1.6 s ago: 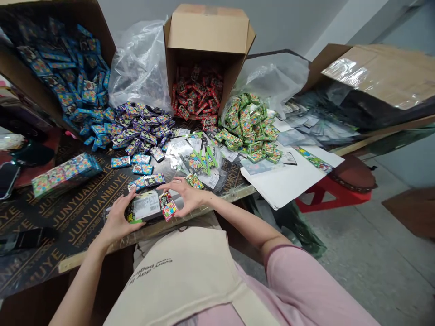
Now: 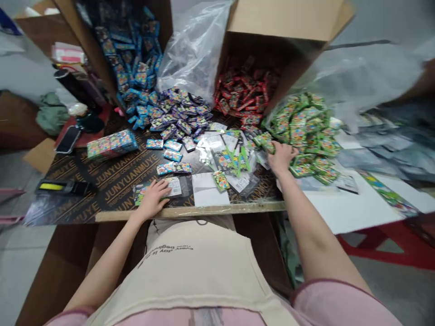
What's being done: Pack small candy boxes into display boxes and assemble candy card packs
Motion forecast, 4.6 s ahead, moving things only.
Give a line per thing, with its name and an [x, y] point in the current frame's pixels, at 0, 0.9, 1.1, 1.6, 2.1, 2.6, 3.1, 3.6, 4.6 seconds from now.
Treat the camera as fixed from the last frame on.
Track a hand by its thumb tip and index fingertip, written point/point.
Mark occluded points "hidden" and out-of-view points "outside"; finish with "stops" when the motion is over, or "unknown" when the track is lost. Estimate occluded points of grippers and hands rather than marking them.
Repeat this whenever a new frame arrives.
clear candy pouch with printed card: [160, 190] [145, 191] [145, 191] [145, 191] [145, 191] [160, 188] [163, 189] [164, 191] [175, 187]
green candy packet: [269, 146] [183, 188] [181, 194] [180, 187] [181, 190] [188, 184] [188, 187] [192, 188] hidden
left hand: [169, 198]/[173, 188] [175, 182]/[184, 190] [181, 193]/[185, 191] [180, 193]/[178, 193] [182, 192]/[176, 197] [169, 199]/[168, 177] [169, 201]/[168, 171] [166, 205]/[168, 173] [164, 169]/[172, 175]
right hand: [268, 149]/[271, 142] [182, 204]/[181, 174] [181, 208]/[180, 177] [188, 192]/[189, 169] [183, 194]/[184, 166] [184, 197]/[188, 171] [185, 206]/[186, 175] [190, 204]/[189, 172] [185, 160]/[185, 157]

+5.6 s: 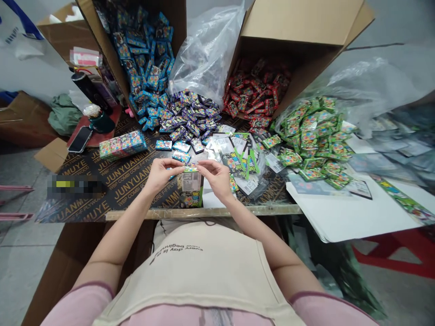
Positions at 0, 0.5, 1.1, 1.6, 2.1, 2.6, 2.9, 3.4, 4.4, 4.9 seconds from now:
clear candy pouch with printed card: [191, 187] [193, 186] [195, 187] [191, 187] [190, 187] [190, 189] [188, 187] [160, 191] [169, 181] [179, 187]
left hand: [187, 169]/[184, 166] [193, 175]/[187, 175] [189, 176]/[194, 175] [186, 174]/[189, 173] [183, 172]/[185, 174] [191, 172]/[183, 177] [182, 174]/[180, 172] [150, 187]/[148, 170] [165, 167]/[164, 157] [178, 170]/[177, 167]
right hand: [197, 167]/[197, 165] [200, 169]/[199, 171] [210, 167]/[210, 164] [209, 178]/[209, 181] [190, 166]/[196, 168] [184, 171]/[190, 171] [198, 160]/[196, 154] [206, 180]/[205, 178] [207, 174]/[204, 176] [206, 175]/[208, 178]

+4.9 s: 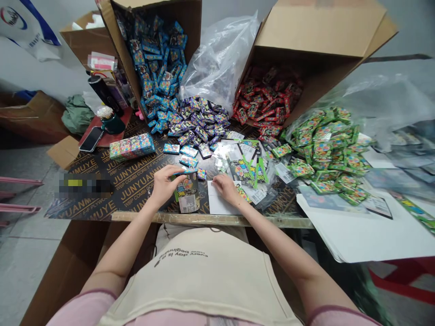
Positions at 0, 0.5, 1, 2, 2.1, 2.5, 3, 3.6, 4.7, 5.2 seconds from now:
clear candy pouch with printed card: [187, 193] [191, 194] [191, 195] [189, 196] [189, 196] [189, 196] [122, 145] [127, 144] stops
left hand: [186, 175]/[186, 173] [192, 176]/[189, 178] [193, 179]/[190, 181] [184, 182]/[187, 183] [188, 182]/[187, 183] [190, 183]/[184, 174] [135, 149]/[135, 137] [144, 152]/[141, 130] [188, 189]/[194, 171] [193, 203]/[206, 202]
right hand: [213, 182]/[214, 185] [209, 172]/[212, 161] [197, 177]/[196, 167] [186, 180]/[191, 179] [186, 179]/[191, 179] [186, 176]/[189, 168] [206, 173]/[206, 173] [230, 176]/[229, 173] [215, 178]/[207, 185] [199, 183]/[208, 169]

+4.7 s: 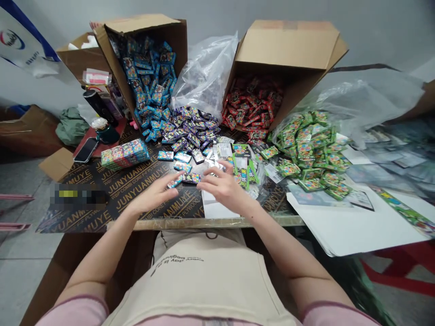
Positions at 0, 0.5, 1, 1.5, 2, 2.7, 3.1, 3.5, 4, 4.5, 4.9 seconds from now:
clear candy pouch with printed card: hidden [187, 205] [182, 214] [190, 205] [186, 185] [193, 197] [192, 199] [191, 200] [189, 193] [164, 201] [156, 197]
left hand: [180, 192]/[186, 175] [187, 206]/[199, 205] [190, 205]/[195, 198] [185, 192]/[178, 205] [185, 193]/[187, 188] [186, 185]/[188, 179] [189, 188]/[187, 185] [188, 194]/[189, 192] [176, 190]/[183, 185] [154, 198]/[151, 188] [186, 215]/[190, 197]
right hand: [205, 181]/[199, 188] [191, 186]/[199, 172] [188, 210]/[183, 181] [189, 188]/[189, 190] [191, 192]/[191, 184] [201, 177]/[198, 177] [198, 186]/[196, 184] [199, 191]/[196, 188] [199, 190]/[199, 173] [202, 184]/[201, 176] [171, 185]/[167, 175]

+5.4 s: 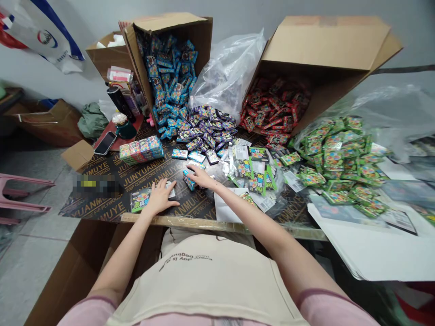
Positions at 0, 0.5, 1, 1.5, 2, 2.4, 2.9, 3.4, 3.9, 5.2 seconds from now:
clear candy pouch with printed card: [151, 197] [147, 193] [165, 197] [167, 194] [178, 193] [181, 192] [183, 194] [185, 190] [168, 191] [188, 189]
blue candy packet: [190, 180] [187, 185] [192, 188] [196, 192] [200, 193] [205, 193] [210, 195] hidden hidden hidden
purple candy packet: [217, 177] [217, 177] [217, 177] [217, 177] [217, 177] [217, 177] [217, 177] [217, 177] [217, 176] [228, 172]
left hand: [178, 202]/[175, 182] [167, 194]/[167, 176] [179, 195]/[178, 171] [173, 207]/[176, 184] [182, 204]/[183, 177] [184, 203]/[183, 172] [185, 206]/[187, 172] [188, 200]/[180, 168] [191, 187]/[186, 175] [193, 201]/[192, 177]
right hand: [188, 173]/[185, 166] [196, 193]/[180, 176] [191, 198]/[186, 178] [194, 201]/[193, 181] [197, 204]/[193, 186] [203, 204]/[198, 184] [208, 207]/[201, 185] [199, 198]/[195, 181] [207, 179]/[204, 169] [236, 173]/[226, 162]

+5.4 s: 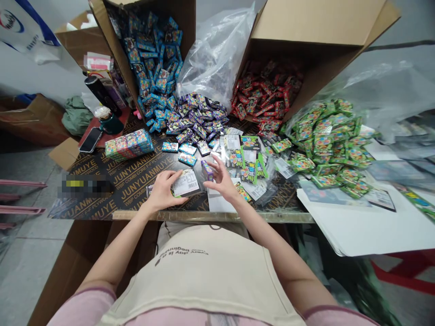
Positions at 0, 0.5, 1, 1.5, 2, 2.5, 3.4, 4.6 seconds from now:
clear candy pouch with printed card: [181, 184] [184, 187] [183, 189] [186, 189] [181, 193] [185, 185] [173, 187] [176, 187]
purple candy packet: [207, 171] [211, 175] [205, 183] [208, 183] [205, 192] hidden hidden hidden
red candy packet: hidden hidden hidden hidden hidden hidden [255, 134] [198, 187]
left hand: [185, 197]/[184, 172] [184, 199]/[183, 174] [181, 200]/[184, 176] [185, 201]/[188, 178] [181, 205]/[186, 183] [183, 194]/[182, 173] [183, 181]/[182, 171] [179, 199]/[180, 171]
right hand: [204, 182]/[211, 155] [205, 196]/[208, 157] [200, 204]/[199, 169] [203, 189]/[197, 165] [187, 205]/[195, 168] [200, 202]/[196, 172] [266, 126]/[262, 117] [198, 197]/[193, 175]

